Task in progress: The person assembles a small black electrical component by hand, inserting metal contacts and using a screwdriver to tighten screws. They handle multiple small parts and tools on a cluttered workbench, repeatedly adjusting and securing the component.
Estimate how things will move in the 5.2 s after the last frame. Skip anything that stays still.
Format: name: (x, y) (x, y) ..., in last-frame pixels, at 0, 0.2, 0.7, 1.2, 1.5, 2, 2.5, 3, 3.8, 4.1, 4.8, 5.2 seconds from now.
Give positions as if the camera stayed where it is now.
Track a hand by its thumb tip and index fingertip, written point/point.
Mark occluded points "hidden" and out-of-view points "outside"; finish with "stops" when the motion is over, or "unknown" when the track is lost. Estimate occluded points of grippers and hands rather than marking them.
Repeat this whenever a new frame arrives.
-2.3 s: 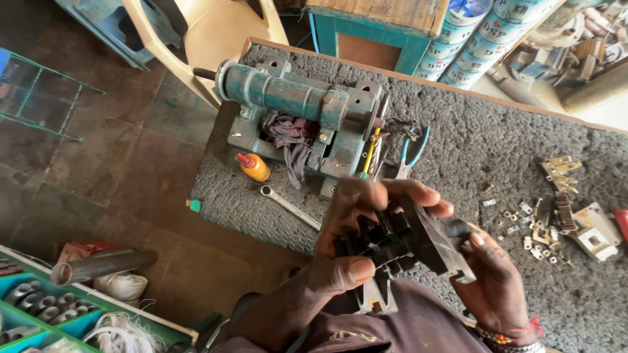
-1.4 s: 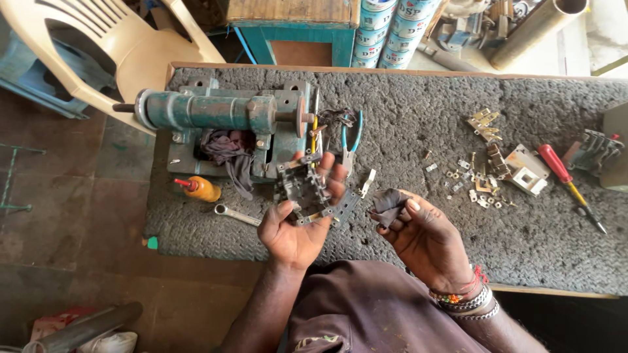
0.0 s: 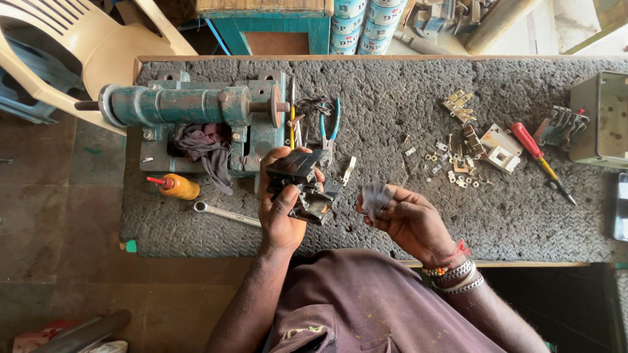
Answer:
black plastic contactor housing: (300, 184) (297, 184) (345, 200) (356, 207) (365, 218) (359, 195) (351, 191) (343, 194) (329, 200) (302, 196) (321, 193) (325, 192)
small dark rag: (375, 199) (377, 191) hidden hidden hidden hidden hidden (366, 216) (392, 192) (388, 188) stops
red-handled screwdriver: (539, 157) (539, 157) (539, 157) (539, 157) (539, 157) (539, 157) (539, 157) (539, 157) (539, 157) (539, 157) (575, 165) (603, 165)
left hand: (294, 191)/(287, 149) (288, 190)/(283, 151) (341, 215)/(336, 164) (362, 223)/(360, 183) (362, 236)/(363, 194) (353, 207)/(359, 166) (330, 196)/(343, 159) (332, 214)/(333, 169) (309, 212)/(315, 169) (277, 209)/(283, 169) (275, 172)/(309, 153) (289, 172)/(309, 154)
right hand: (390, 202)/(376, 191) (393, 194)/(371, 183) (347, 275)/(342, 211) (358, 290)/(351, 209) (373, 293)/(348, 229) (349, 288)/(344, 206) (350, 257)/(347, 217) (353, 256)/(348, 225) (407, 189)/(412, 176) (444, 172)/(447, 152) (568, 178)/(586, 155) (597, 151)/(587, 152)

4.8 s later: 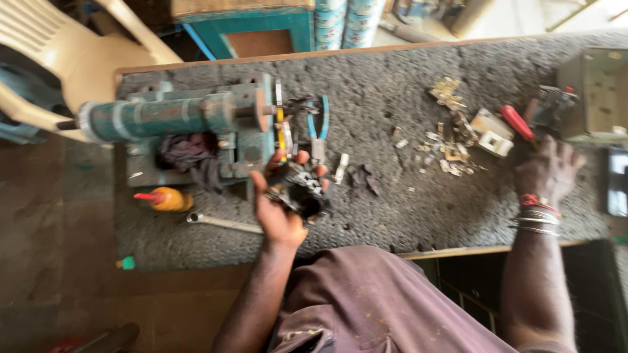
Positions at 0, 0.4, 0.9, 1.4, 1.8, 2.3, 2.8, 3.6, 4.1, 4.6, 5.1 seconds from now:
black plastic contactor housing: (296, 190) (301, 189) (315, 184) (317, 181) (297, 185) (286, 190) (301, 184) (330, 193) (316, 190) (327, 190) (332, 176)
small dark rag: (365, 179) (365, 179) (365, 179) (365, 179) (365, 179) (360, 177) (378, 172) (350, 194) (337, 191) (337, 196) (337, 200)
red-handled screwdriver: (530, 137) (550, 135) (405, 207) (409, 174) (423, 136) (388, 151) stops
left hand: (250, 175)/(281, 154) (264, 174)/(282, 155) (283, 169)/(300, 151) (284, 167)/(302, 149) (258, 172)/(273, 146) (253, 177)/(278, 154) (265, 173)/(291, 155) (303, 188)/(315, 166) (292, 187)/(303, 166) (315, 188)/(311, 164) (313, 169)/(323, 158)
right hand: (529, 150)/(542, 127) (549, 123)/(540, 124) (376, 204)/(383, 194) (391, 185)/(389, 174) (413, 150)/(417, 146) (344, 187)/(358, 171) (398, 155)/(378, 154) (333, 222)/(332, 208) (326, 221)/(316, 197) (337, 243)/(323, 188) (333, 239)/(328, 194)

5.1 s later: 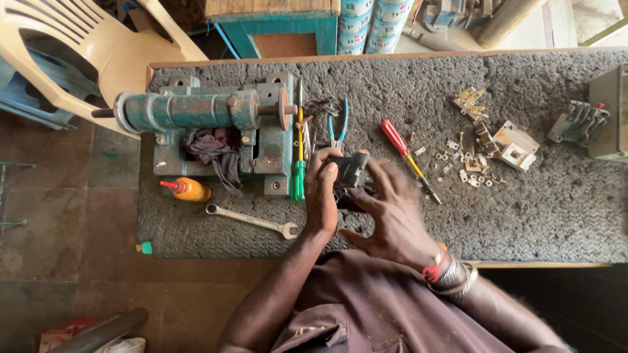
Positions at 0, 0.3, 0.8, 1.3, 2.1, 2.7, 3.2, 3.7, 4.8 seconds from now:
black plastic contactor housing: (348, 176) (337, 187) (331, 196) (308, 201) (336, 199) (340, 190) (360, 171) (345, 188) (342, 205)
small dark rag: (351, 200) (362, 197) (358, 198) (411, 173) hidden hidden hidden hidden (357, 198)
left hand: (330, 168)/(341, 158) (314, 174)/(330, 157) (302, 187)/(317, 167) (263, 204)/(283, 174) (326, 217)/(316, 183) (321, 188)/(326, 163) (377, 197)/(356, 152) (370, 198)/(339, 148) (363, 218)/(315, 162)
right hand: (345, 238)/(343, 194) (349, 237)/(336, 206) (348, 224)/(348, 216) (434, 175)/(422, 165) (364, 266)/(341, 211) (344, 243)/(369, 187) (369, 197)/(382, 154) (381, 204)/(372, 169) (356, 237)/(369, 190)

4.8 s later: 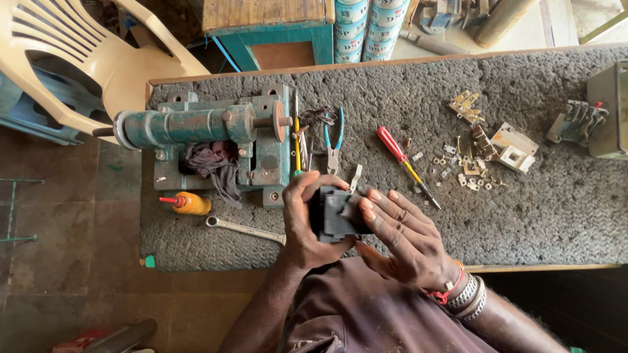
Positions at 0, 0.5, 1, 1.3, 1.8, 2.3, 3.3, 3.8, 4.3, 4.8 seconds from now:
black plastic contactor housing: (339, 214) (342, 213) (349, 234) (336, 215) (345, 178) (353, 163) (359, 195) stops
small dark rag: (353, 207) (364, 221) (402, 196) (371, 236) (381, 212) (390, 189) (375, 187) (368, 186) (377, 190) (420, 183)
left hand: (362, 225)/(310, 172) (360, 227)/(311, 174) (356, 231)/(348, 232) (346, 238)/(345, 240) (326, 225)/(325, 153) (332, 139)/(349, 131) (345, 183)/(344, 171) (340, 188)/(342, 177) (339, 182)/(344, 176) (340, 189)/(340, 176)
right hand: (356, 245)/(366, 198) (382, 223)/(376, 210) (412, 194)/(406, 182) (382, 240)/(373, 226) (362, 201)/(363, 191) (386, 185)/(386, 168) (361, 204)/(379, 155) (368, 203)/(373, 172) (384, 185)/(388, 165) (434, 173)/(429, 164)

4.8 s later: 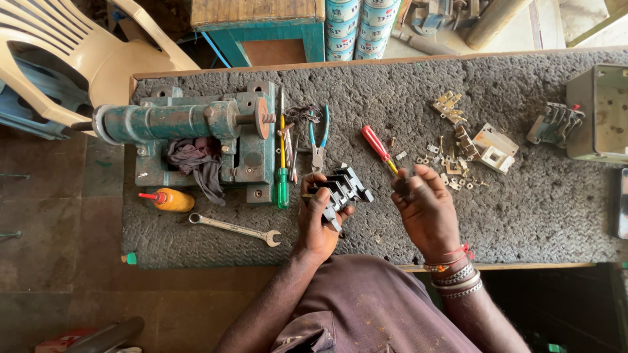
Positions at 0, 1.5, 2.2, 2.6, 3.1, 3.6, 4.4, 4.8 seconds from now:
small dark rag: (403, 182) (391, 199) (354, 186) (352, 186) (354, 200) (352, 197) (348, 193) (349, 192)
left hand: (322, 187)/(324, 174) (327, 185)/(324, 180) (338, 188)/(329, 181) (333, 198)/(323, 181) (321, 198)/(321, 179) (331, 197)/(319, 176) (336, 208)/(320, 178) (331, 199)/(325, 174)
right hand: (417, 173)/(412, 164) (389, 193)/(381, 183) (371, 228)/(399, 164) (384, 236)/(383, 172) (372, 259)/(389, 184) (368, 254)/(384, 179) (374, 245)/(368, 177) (377, 239)/(365, 181)

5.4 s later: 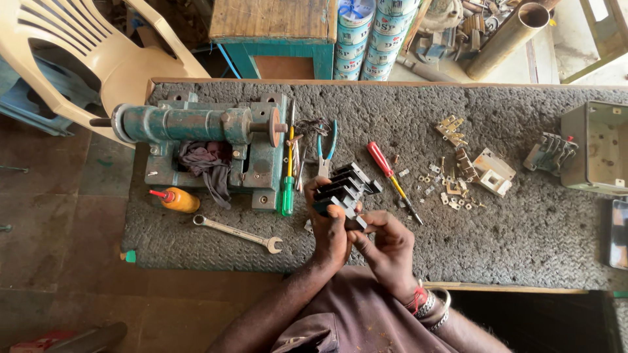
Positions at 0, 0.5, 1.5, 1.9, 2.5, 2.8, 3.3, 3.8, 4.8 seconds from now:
black plastic contactor housing: (345, 194) (338, 194) (343, 199) (342, 202) (342, 210) (346, 217) (348, 221) (348, 231) (344, 222)
small dark rag: (353, 211) (351, 215) (351, 215) (374, 218) (400, 212) (399, 210) (390, 208) (362, 206) (373, 201)
left hand: (332, 213)/(327, 181) (338, 211)/(330, 187) (320, 217)/(332, 185) (354, 259)/(315, 177) (363, 269)/(325, 192) (368, 272)/(332, 202) (369, 266)/(341, 221) (360, 254)/(358, 242) (327, 207)/(340, 194)
right hand: (353, 235)/(358, 219) (362, 226)/(368, 194) (349, 240)/(369, 211) (373, 228)/(375, 202) (417, 218)/(421, 206) (415, 216)/(417, 206) (406, 217)/(407, 207) (389, 254)/(379, 218) (372, 271)/(374, 217)

